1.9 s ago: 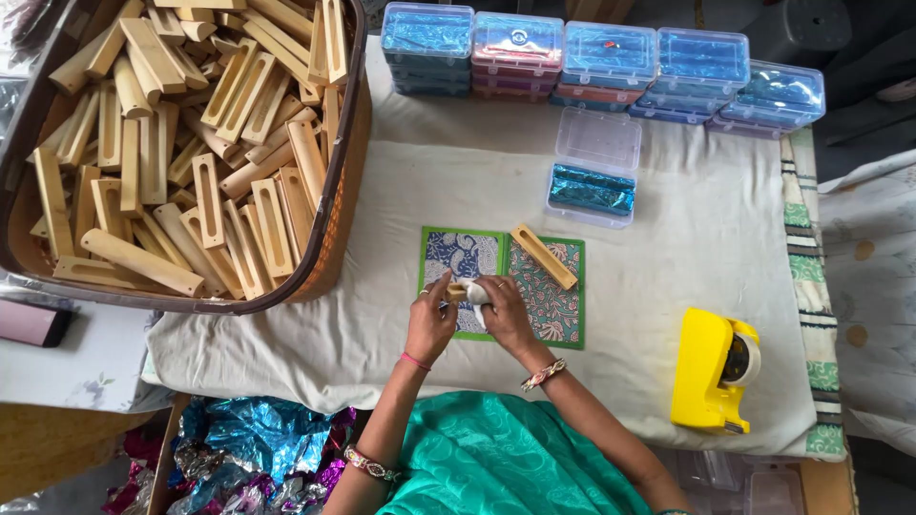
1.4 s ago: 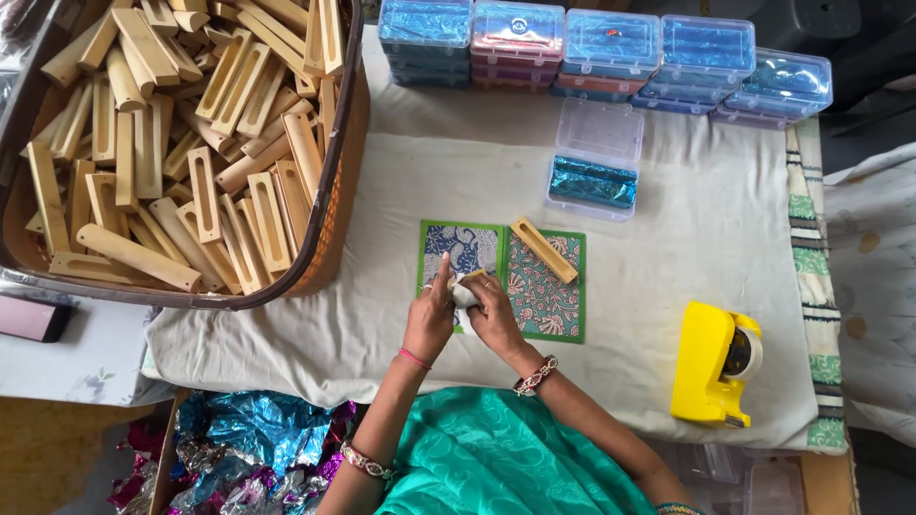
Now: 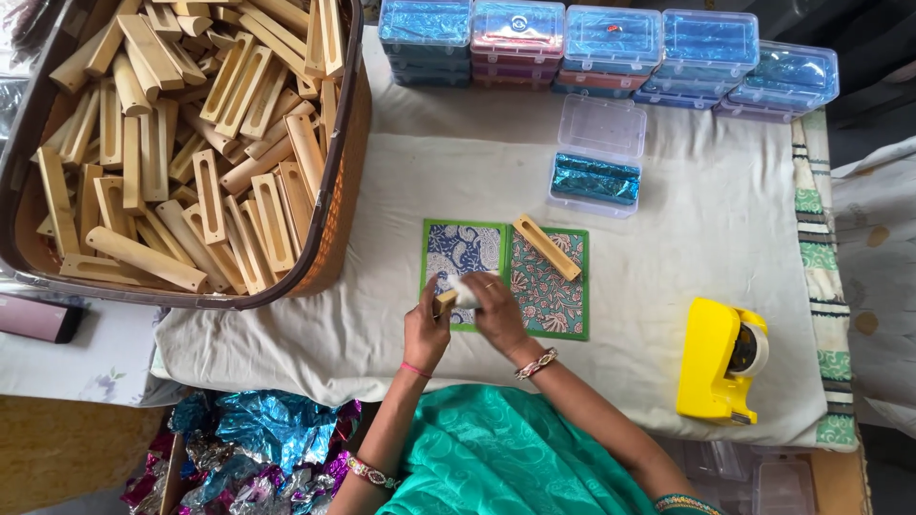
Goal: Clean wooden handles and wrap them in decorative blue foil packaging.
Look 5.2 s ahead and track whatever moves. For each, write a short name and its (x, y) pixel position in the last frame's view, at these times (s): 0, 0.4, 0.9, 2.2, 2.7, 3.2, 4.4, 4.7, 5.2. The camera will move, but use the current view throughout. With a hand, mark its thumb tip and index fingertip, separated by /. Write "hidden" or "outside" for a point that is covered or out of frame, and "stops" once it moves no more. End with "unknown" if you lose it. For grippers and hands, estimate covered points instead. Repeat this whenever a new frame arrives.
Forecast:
slotted wooden handle: (452, 296) (473, 292) (492, 304) (484, 284) (481, 283) (500, 300) (472, 280) (483, 306) (474, 287)
white wiping cloth: (462, 292) (505, 266) (530, 265) (494, 295) (519, 285) (525, 244) (491, 309) (501, 253) (482, 280)
left hand: (449, 309)/(436, 276) (450, 302)/(458, 296) (463, 310)/(477, 304) (471, 297)/(476, 290) (466, 296)/(475, 304) (485, 307)/(504, 315) (458, 275)/(474, 285) (476, 289)/(485, 308) (453, 273)/(480, 288)
right hand: (477, 302)/(464, 278) (505, 273)/(501, 263) (526, 264)/(521, 265) (513, 301)/(494, 278) (507, 298)/(519, 271) (515, 243)/(511, 241) (480, 331)/(487, 289) (492, 265)/(504, 236) (486, 303)/(482, 269)

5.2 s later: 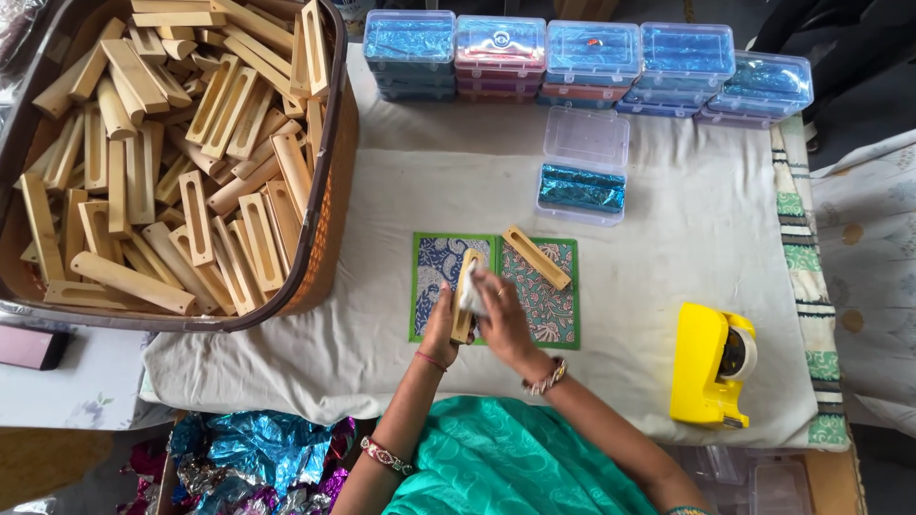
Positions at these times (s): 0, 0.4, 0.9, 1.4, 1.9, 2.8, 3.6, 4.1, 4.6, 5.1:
slotted wooden handle: (465, 296) (470, 300) (426, 264) (404, 263) stops
slotted wooden handle: (537, 257) (537, 257) (531, 258) (511, 285) (513, 286) (516, 291) (503, 285) (498, 293) (497, 281) (492, 278)
white wiping cloth: (472, 289) (493, 280) (536, 273) (525, 285) (502, 309) (559, 278) (541, 269) (517, 270) (479, 301) (531, 264)
left hand: (444, 282)/(471, 297) (457, 283)/(476, 304) (427, 263)/(430, 273) (483, 305)/(477, 273) (483, 312)/(482, 294) (493, 312)/(482, 307) (479, 299)/(484, 307) (476, 302)/(482, 311) (468, 301)/(478, 308) (466, 290)/(476, 305)
right hand: (477, 311)/(472, 278) (500, 298)/(483, 276) (538, 284)/(537, 264) (544, 301)/(523, 276) (515, 321)/(500, 296) (558, 292)/(552, 271) (545, 278)/(542, 257) (526, 295)/(512, 263) (499, 323)/(477, 295) (542, 270)/(532, 252)

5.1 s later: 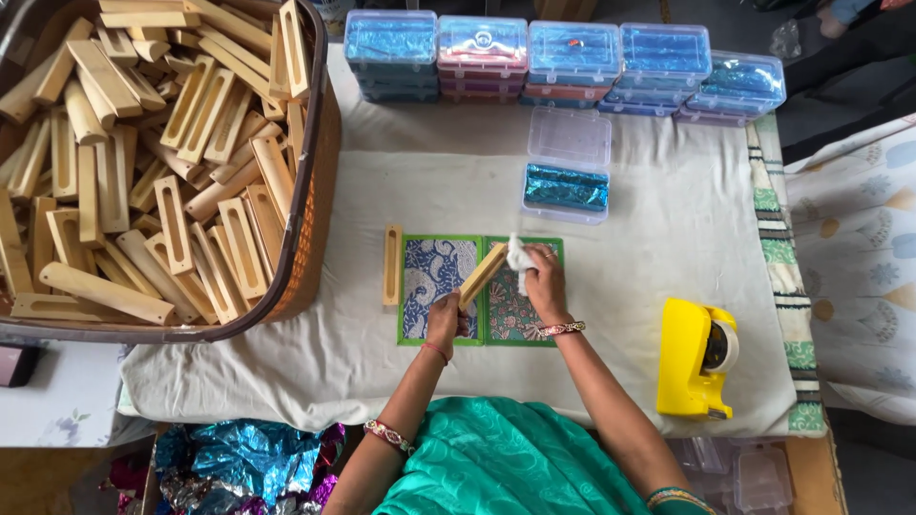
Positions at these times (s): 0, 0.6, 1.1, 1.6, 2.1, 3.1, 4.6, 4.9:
slotted wooden handle: (481, 276) (482, 276) (480, 277) (490, 275) (501, 287) (490, 300) (457, 299) (469, 294)
white wiping cloth: (520, 260) (470, 317) (476, 306) (480, 285) (529, 258) (507, 274) (475, 301) (484, 303)
left hand: (455, 289)/(466, 303) (454, 295)/(466, 308) (455, 297)/(465, 312) (468, 309)/(472, 302) (481, 307)/(491, 316) (477, 314)/(480, 330) (430, 295)/(447, 307) (463, 311)/(452, 298)
right hand: (530, 266)/(520, 248) (495, 320)/(470, 309) (497, 310)/(477, 294) (496, 293)/(476, 274) (531, 259)/(525, 248) (520, 288)/(505, 263) (493, 320)/(480, 292) (503, 321)/(488, 296)

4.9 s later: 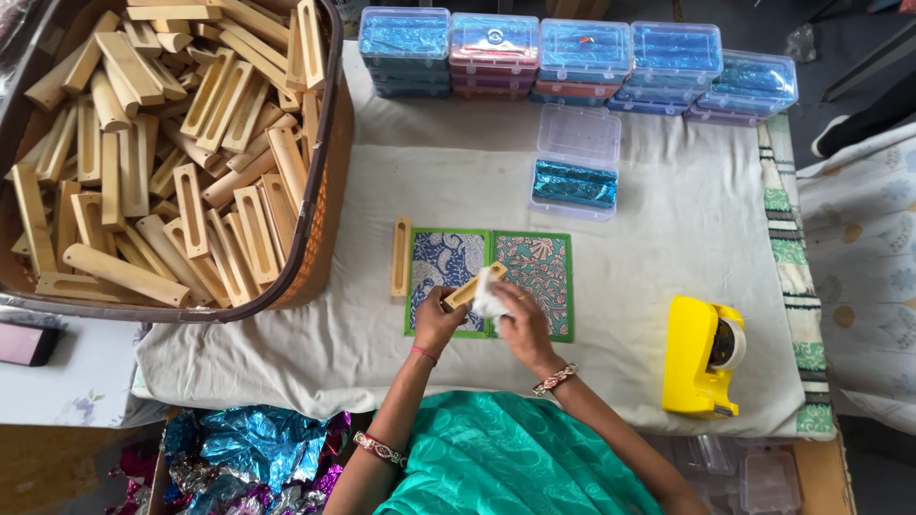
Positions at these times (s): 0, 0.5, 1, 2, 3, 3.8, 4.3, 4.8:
slotted wooden handle: (474, 288) (479, 285) (477, 284) (491, 284) (487, 287) (482, 278) (481, 293) (493, 277)
white wiping cloth: (488, 296) (489, 289) (497, 288) (483, 294) (516, 283) (531, 297) (508, 268) (486, 301)
left hand: (467, 304)/(457, 292) (465, 310)/(461, 287) (467, 304)/(461, 282) (468, 306)/(471, 280) (468, 293)/(472, 286) (474, 303)/(462, 285) (471, 312)/(454, 275) (481, 299)/(462, 246)
right hand: (507, 314)/(492, 289) (505, 295)/(487, 280) (513, 295)/(496, 276) (494, 308)/(488, 276) (529, 300)/(525, 275) (525, 297)/(524, 283) (518, 289)/(505, 260) (498, 315)/(476, 286)

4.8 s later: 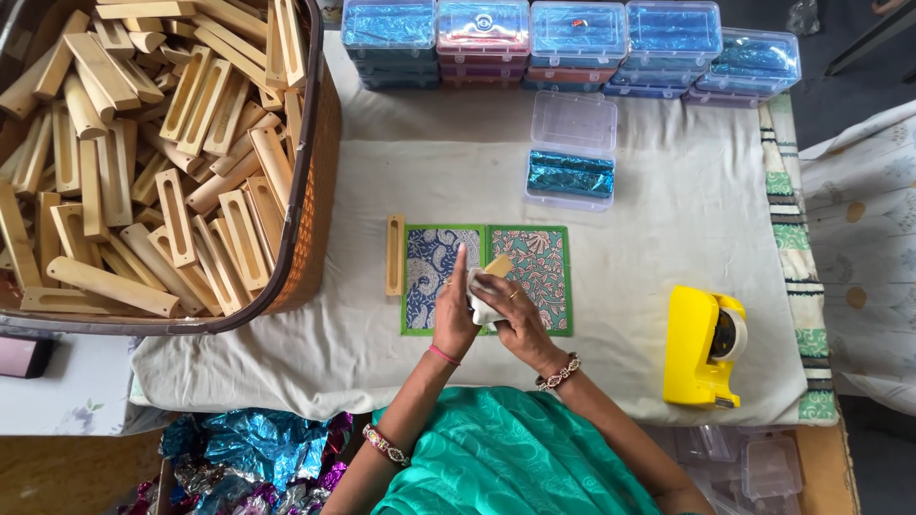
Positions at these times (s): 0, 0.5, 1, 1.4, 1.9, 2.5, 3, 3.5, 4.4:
slotted wooden handle: (490, 276) (487, 282) (485, 286) (476, 299) (477, 275) (473, 276) (468, 278) (462, 278) (450, 276)
white wiping cloth: (482, 302) (497, 296) (481, 302) (498, 275) (488, 309) (465, 302) (498, 253) (459, 280) (464, 257)
left hand: (478, 299)/(457, 246) (490, 300)/(464, 246) (464, 307)/(442, 256) (473, 314)/(473, 306) (470, 289)/(477, 284) (440, 285)/(469, 296) (451, 290)/(462, 299) (442, 284)/(462, 303) (432, 282)/(449, 300)
right hand: (495, 315)/(472, 287) (503, 310)/(487, 277) (492, 312)/(479, 279) (504, 293)/(499, 262) (499, 318)/(493, 290) (489, 321)/(460, 293) (500, 259)/(489, 238) (484, 295)/(455, 268) (485, 268)/(460, 249)

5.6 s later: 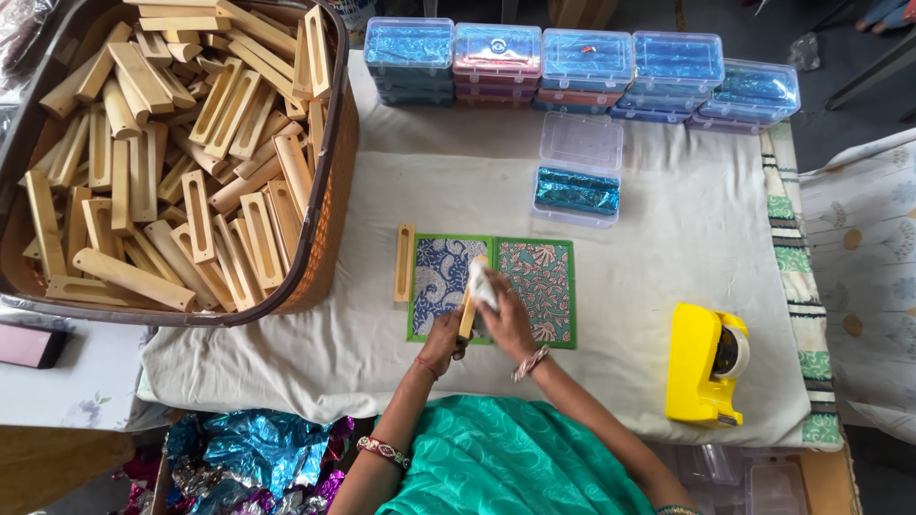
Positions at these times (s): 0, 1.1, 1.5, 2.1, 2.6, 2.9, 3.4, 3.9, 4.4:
slotted wooden handle: (469, 303) (470, 289) (478, 298) (464, 305) (474, 305) (465, 291) (490, 280) (499, 298) (498, 299)
white wiping cloth: (482, 285) (469, 336) (488, 313) (481, 345) (493, 297) (470, 347) (469, 315) (536, 257) (523, 276)
left hand: (459, 304)/(471, 323) (451, 288)/(471, 295) (464, 299)/(477, 311) (462, 294)/(482, 312) (465, 293)/(479, 318) (451, 285)/(469, 299) (446, 284)/(476, 299) (484, 300)/(499, 311) (488, 297)/(499, 309)
right hand: (476, 298)/(483, 271) (476, 361)/(464, 330) (495, 326)/(488, 299) (494, 350)/(469, 332) (511, 309)/(492, 281) (481, 363)/(460, 334) (465, 331)/(465, 303) (533, 260)/(541, 241) (514, 286)/(518, 271)

